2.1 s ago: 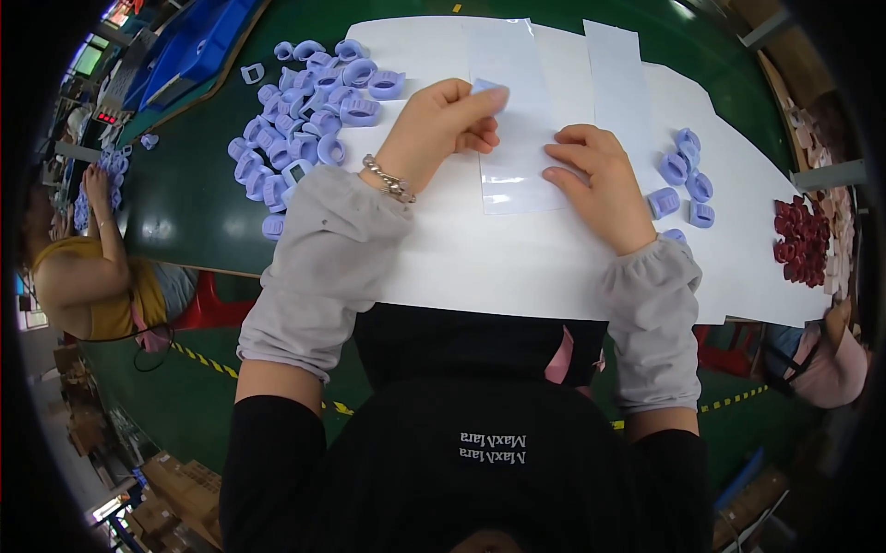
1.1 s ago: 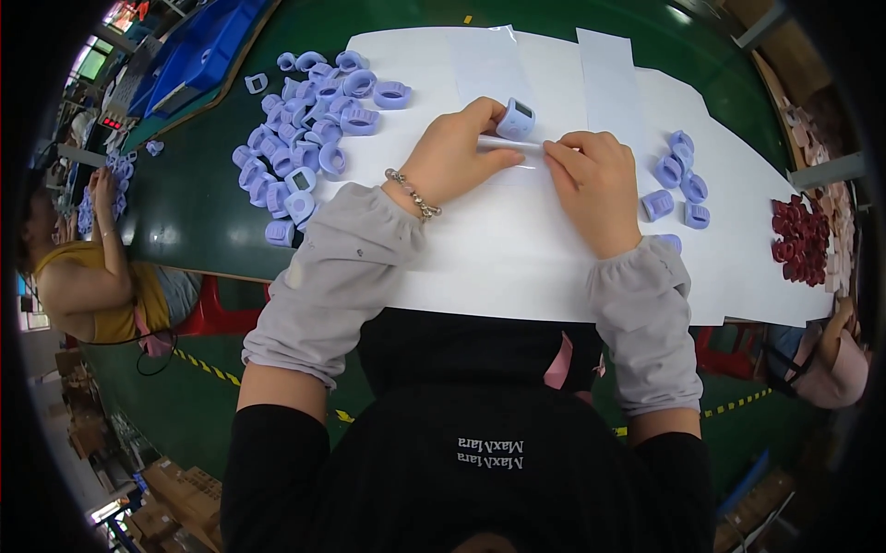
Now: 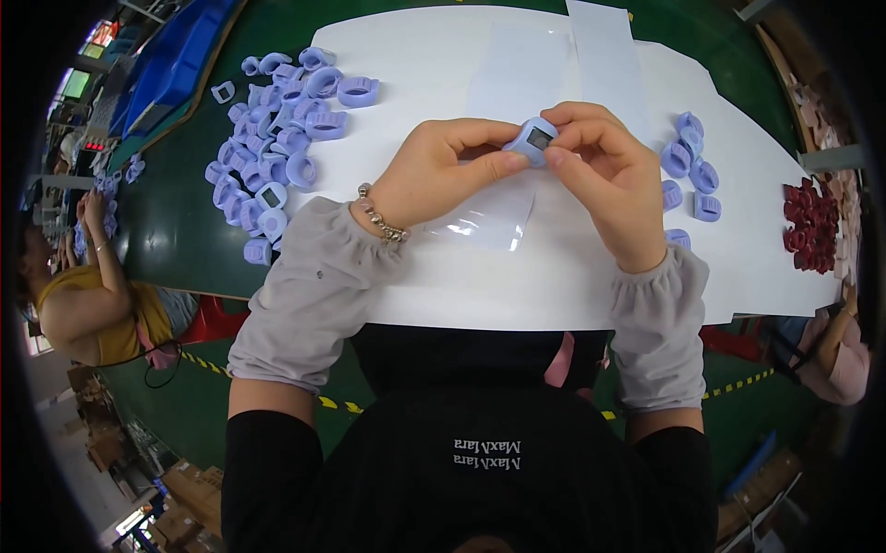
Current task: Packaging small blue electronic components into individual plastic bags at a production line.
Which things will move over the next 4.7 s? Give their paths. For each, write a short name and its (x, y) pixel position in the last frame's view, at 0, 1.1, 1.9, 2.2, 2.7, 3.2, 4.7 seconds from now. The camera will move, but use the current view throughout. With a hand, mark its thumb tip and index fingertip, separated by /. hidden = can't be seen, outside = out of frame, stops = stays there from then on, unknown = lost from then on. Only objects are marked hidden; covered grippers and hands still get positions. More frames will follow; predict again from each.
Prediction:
glossy sheet of clear protective film: (504, 118) (504, 118) (504, 118) (504, 118) (504, 118) (504, 118) (482, 86)
lavender finger counter: (533, 140) (537, 142) (650, 188) (689, 210) stops
lavender finger counter: (357, 91) (357, 91) (380, 86) (486, 116) (503, 124) (480, 92) (497, 111)
left hand: (518, 163)/(526, 137) (518, 165)/(526, 138) (383, 79)/(380, 68) (470, 92)/(466, 102) (492, 132)/(519, 119) (478, 109)/(494, 100) (500, 150)/(505, 119)
right hand: (557, 156)/(555, 147) (554, 150)/(556, 136) (654, 143)/(672, 111) (499, 153)/(494, 101) (512, 155)/(501, 93) (558, 153)/(551, 123) (538, 165)/(540, 158)

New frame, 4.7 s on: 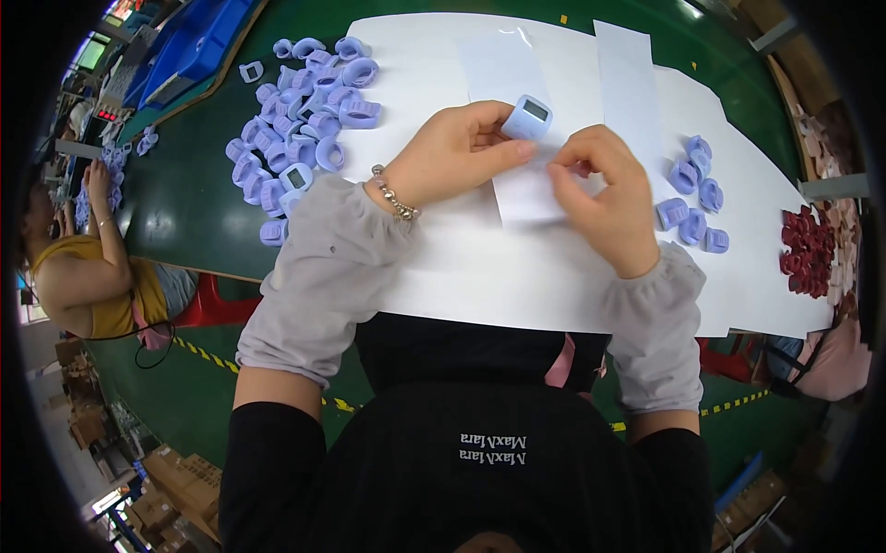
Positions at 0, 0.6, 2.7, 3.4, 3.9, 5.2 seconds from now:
glossy sheet of clear protective film: (512, 94) (518, 117) stops
lavender finger counter: (527, 119) (545, 143) (545, 142) (546, 150) hidden (717, 197)
lavender finger counter: (360, 113) (360, 113) (360, 113) (360, 113) (389, 106) (541, 114)
left hand: (525, 156)/(530, 127) (527, 167)/(539, 146) (538, 168)/(546, 144) (539, 180)/(550, 152) (383, 103)/(384, 83) (534, 142)/(542, 116)
right hand: (559, 173)/(562, 166) (565, 160)/(568, 153) (565, 160)/(568, 152) (560, 149)/(548, 129) (669, 157)/(690, 124) (567, 121)/(551, 92)

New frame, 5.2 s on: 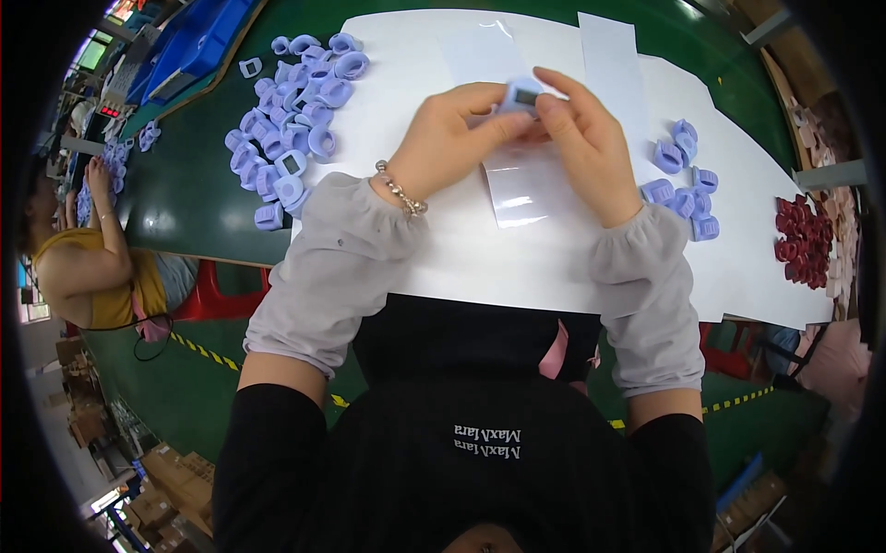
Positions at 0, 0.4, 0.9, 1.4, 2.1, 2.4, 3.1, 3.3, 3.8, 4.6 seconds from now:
glossy sheet of clear protective film: (507, 149) (507, 149) (506, 89) (498, 83) (478, 83) (477, 90) (478, 108) stops
lavender finger counter: (521, 100) (520, 104) (489, 115) (481, 109) (484, 108) (495, 117) (528, 136) (528, 138) (527, 139) (552, 160)
left hand: (515, 126)/(524, 103) (513, 124)/(526, 108) (499, 144)/(492, 128) (498, 138)/(488, 119) (502, 139)/(493, 119) (503, 148)/(499, 128) (521, 160)/(526, 136) (519, 162)/(528, 136) (521, 163)/(527, 139) (521, 184)/(524, 155)
right hand: (546, 105)/(532, 80) (546, 139)/(539, 95) (534, 172)/(529, 144) (538, 152)/(531, 133) (530, 159)/(525, 143) (531, 162)/(536, 155) (544, 156)/(546, 149) (543, 155)/(545, 148) (543, 155)/(546, 148) (562, 166)/(560, 140)

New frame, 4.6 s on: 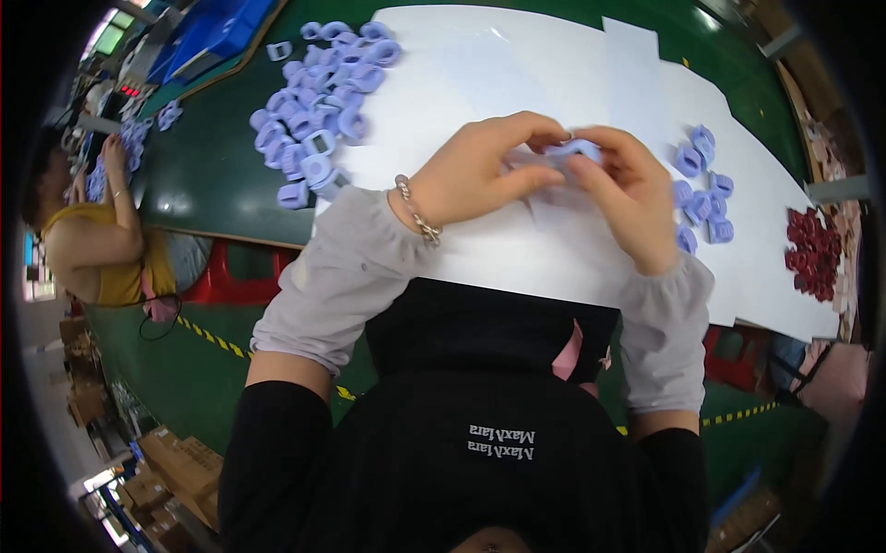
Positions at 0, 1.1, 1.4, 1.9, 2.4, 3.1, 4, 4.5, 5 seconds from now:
glossy sheet of clear protective film: (501, 102) (501, 102) (534, 149) (525, 155) (522, 121) (518, 120) (526, 183) stops
lavender finger counter: (574, 153) (701, 185) stops
lavender finger counter: (352, 124) (550, 97) (552, 102) (529, 133) (536, 151) stops
left hand: (547, 173)/(550, 145) (544, 118)/(554, 107) (542, 117)/(554, 107) (531, 165)/(521, 132) (532, 190)/(523, 151) (531, 184)/(524, 147) (534, 163)/(533, 143) stops
right hand: (586, 158)/(584, 133) (592, 128)/(585, 81) (594, 167)/(579, 145) (578, 192)/(572, 170) (571, 190)/(567, 169) (571, 185)/(567, 173) (557, 163)/(560, 159) stops

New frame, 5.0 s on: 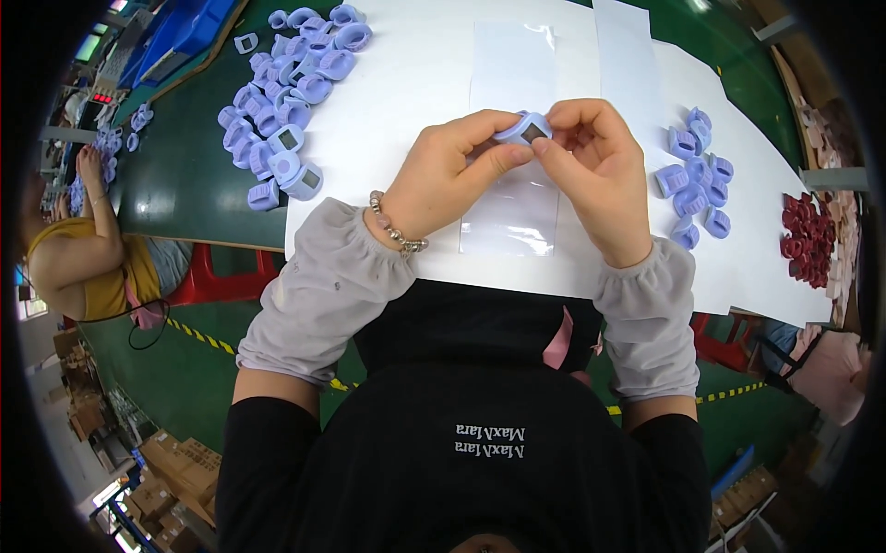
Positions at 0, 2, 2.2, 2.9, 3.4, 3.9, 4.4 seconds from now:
glossy sheet of clear protective film: (512, 174) (511, 118) (513, 126) (504, 130) stops
lavender finger counter: (287, 140) (504, 142) (507, 153) (505, 146) (520, 150) stops
left hand: (523, 153)/(523, 130) (495, 175)/(495, 128) (497, 193)/(499, 149) (503, 179)/(499, 147) (508, 176)/(516, 144) stops
right hand: (542, 144)/(545, 138) (528, 199)/(530, 176) (527, 193)/(528, 176) (538, 191)/(541, 188) (538, 166)/(539, 163) stops

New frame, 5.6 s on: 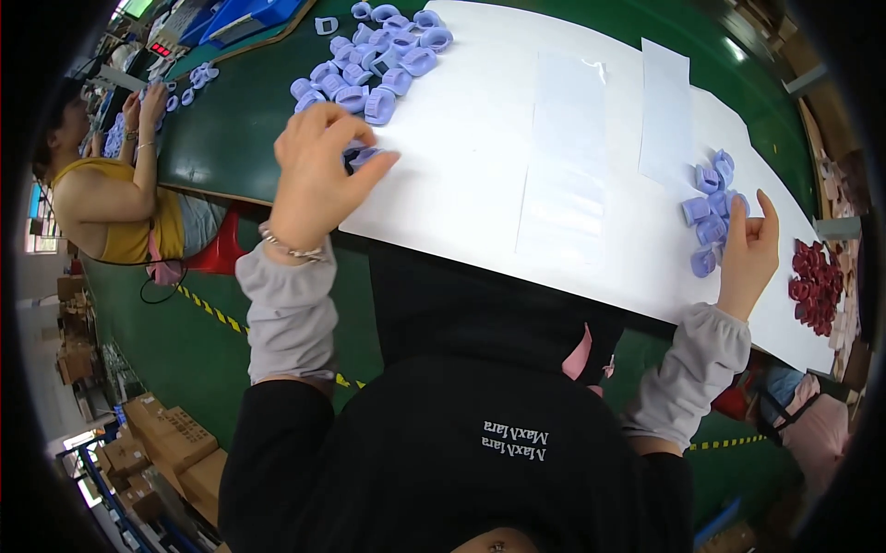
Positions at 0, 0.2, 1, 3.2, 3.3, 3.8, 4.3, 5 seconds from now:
glossy sheet of clear protective film: (566, 155) (566, 155) (566, 155) (565, 145) (568, 145) (570, 155) (571, 174) (571, 174)
lavender finger counter: (363, 159) (388, 149) (564, 123) (558, 116) (557, 115) (562, 124) (572, 141) (580, 162)
left hand: (388, 157)/(374, 140) (399, 162)/(388, 141) (558, 139)/(567, 130) (561, 150)/(559, 129) (561, 151)/(558, 129) (558, 159)/(562, 134) (563, 161)/(570, 143) (569, 176)/(576, 159)
right hand: (734, 201)/(748, 191) (683, 184)/(701, 159) (570, 202)/(575, 174) (587, 178)/(584, 163) (587, 178)/(585, 166) (589, 186)/(593, 183) (602, 181)/(608, 179) (592, 184)/(599, 179)

